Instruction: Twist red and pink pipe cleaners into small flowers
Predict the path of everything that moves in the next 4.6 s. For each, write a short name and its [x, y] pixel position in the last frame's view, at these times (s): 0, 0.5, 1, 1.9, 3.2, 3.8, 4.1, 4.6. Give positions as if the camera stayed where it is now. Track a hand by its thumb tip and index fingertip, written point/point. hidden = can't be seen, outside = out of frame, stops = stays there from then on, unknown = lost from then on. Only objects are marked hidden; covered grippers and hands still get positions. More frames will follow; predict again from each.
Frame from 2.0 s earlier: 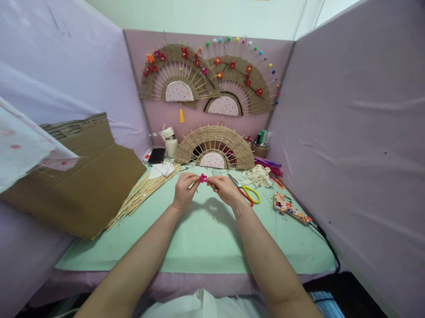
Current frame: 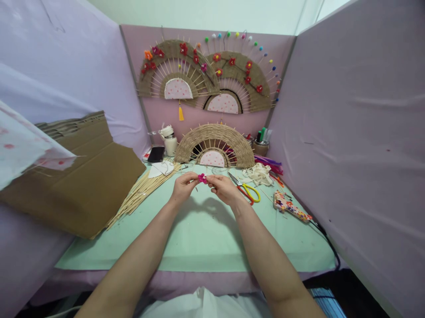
pink pipe cleaner flower: [202, 178] [201, 177] [197, 174] [203, 184] [202, 187] [205, 191] [204, 190] [197, 183]
left hand: [202, 179]/[202, 179] [201, 178]/[202, 178] [198, 175]/[199, 175] [204, 183]/[205, 185] [204, 187]/[203, 191] [206, 190]/[208, 193] [206, 190]/[208, 192] [200, 185]/[197, 190]

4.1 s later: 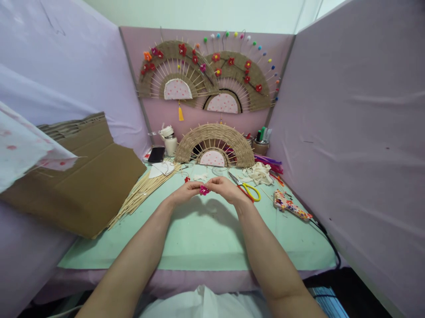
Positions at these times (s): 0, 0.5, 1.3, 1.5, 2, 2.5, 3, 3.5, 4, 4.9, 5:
pink pipe cleaner flower: [204, 190] [197, 183] [199, 188] [199, 188] [199, 185] [199, 182] [199, 182] [199, 182] [201, 186] [199, 177] [198, 176]
left hand: [206, 190]/[208, 191] [199, 185]/[197, 189] [202, 189]/[200, 191] [201, 189]/[200, 191] [202, 186]/[203, 188] [200, 182]/[201, 184] [202, 182]/[202, 185] [202, 183]/[202, 186] [203, 186]/[205, 188] [201, 178]/[202, 178] [200, 177]/[201, 177]
right hand: [204, 184]/[205, 189] [206, 178]/[202, 177] [202, 185]/[201, 185] [202, 185]/[202, 185] [204, 182]/[202, 181] [207, 177]/[204, 179] [204, 180]/[202, 180] [205, 180]/[203, 182] [205, 182]/[201, 181] [209, 175]/[207, 174] [208, 175]/[207, 176]

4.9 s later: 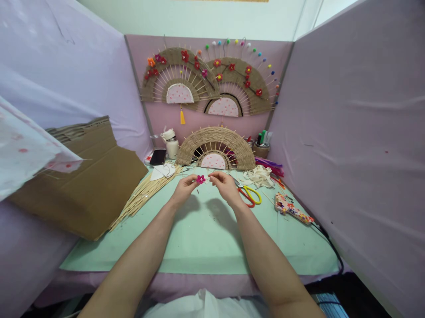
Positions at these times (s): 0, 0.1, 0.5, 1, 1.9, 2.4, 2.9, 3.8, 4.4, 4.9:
right hand: [211, 178]/[209, 177] [209, 178]/[208, 179] [206, 179]/[206, 184] [209, 176]/[207, 181] [204, 182]/[207, 186] stops

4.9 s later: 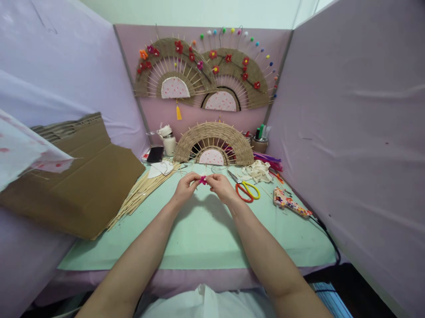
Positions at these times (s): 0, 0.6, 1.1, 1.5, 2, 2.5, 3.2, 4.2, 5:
left hand: [203, 180]/[204, 181] [202, 178]/[202, 179] [203, 178]/[203, 179] [199, 176]/[200, 171] [203, 176]/[202, 174] [203, 177]/[201, 175] [203, 179]/[199, 173] [203, 181]/[200, 171] [205, 181]/[202, 173]

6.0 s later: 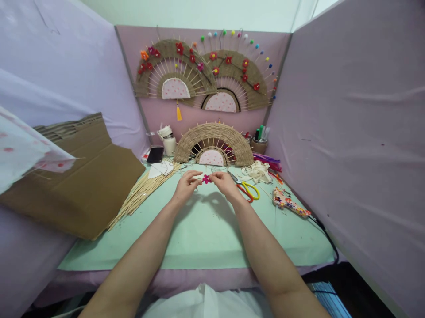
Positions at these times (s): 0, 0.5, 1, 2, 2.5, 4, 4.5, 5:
pink pipe cleaner flower: [206, 178] [203, 178] [200, 175] [200, 174] [200, 175] [200, 177] [203, 181] [194, 172]
left hand: [202, 179]/[203, 174] [203, 180]/[204, 178] [201, 176]/[200, 174] [200, 177]/[201, 174] [201, 178]/[201, 175] [201, 179]/[202, 177] [203, 181]/[205, 180] [195, 174]/[194, 171]

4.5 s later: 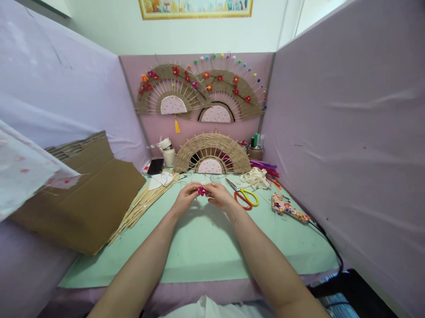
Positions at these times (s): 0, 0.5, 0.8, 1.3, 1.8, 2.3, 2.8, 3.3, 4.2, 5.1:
pink pipe cleaner flower: [201, 191] [193, 182] [192, 182] [195, 185] [196, 186] [194, 183] [196, 182] [197, 184] [198, 186] [189, 180]
left hand: [202, 191]/[204, 189] [194, 184]/[193, 181] [193, 183]/[191, 182] [196, 186]/[195, 183] [199, 188]/[198, 184] [195, 185]/[195, 181] [198, 186]/[197, 183] [199, 187]/[199, 186] [200, 188]/[200, 189] [191, 183]/[190, 183]
right hand: [202, 187]/[205, 189] [206, 179]/[205, 186] [202, 184]/[203, 189] [203, 185]/[202, 184] [203, 185]/[199, 185] [205, 183]/[203, 183] [203, 188]/[202, 191] [206, 187]/[205, 191] [206, 186]/[205, 189] [214, 180]/[212, 179]

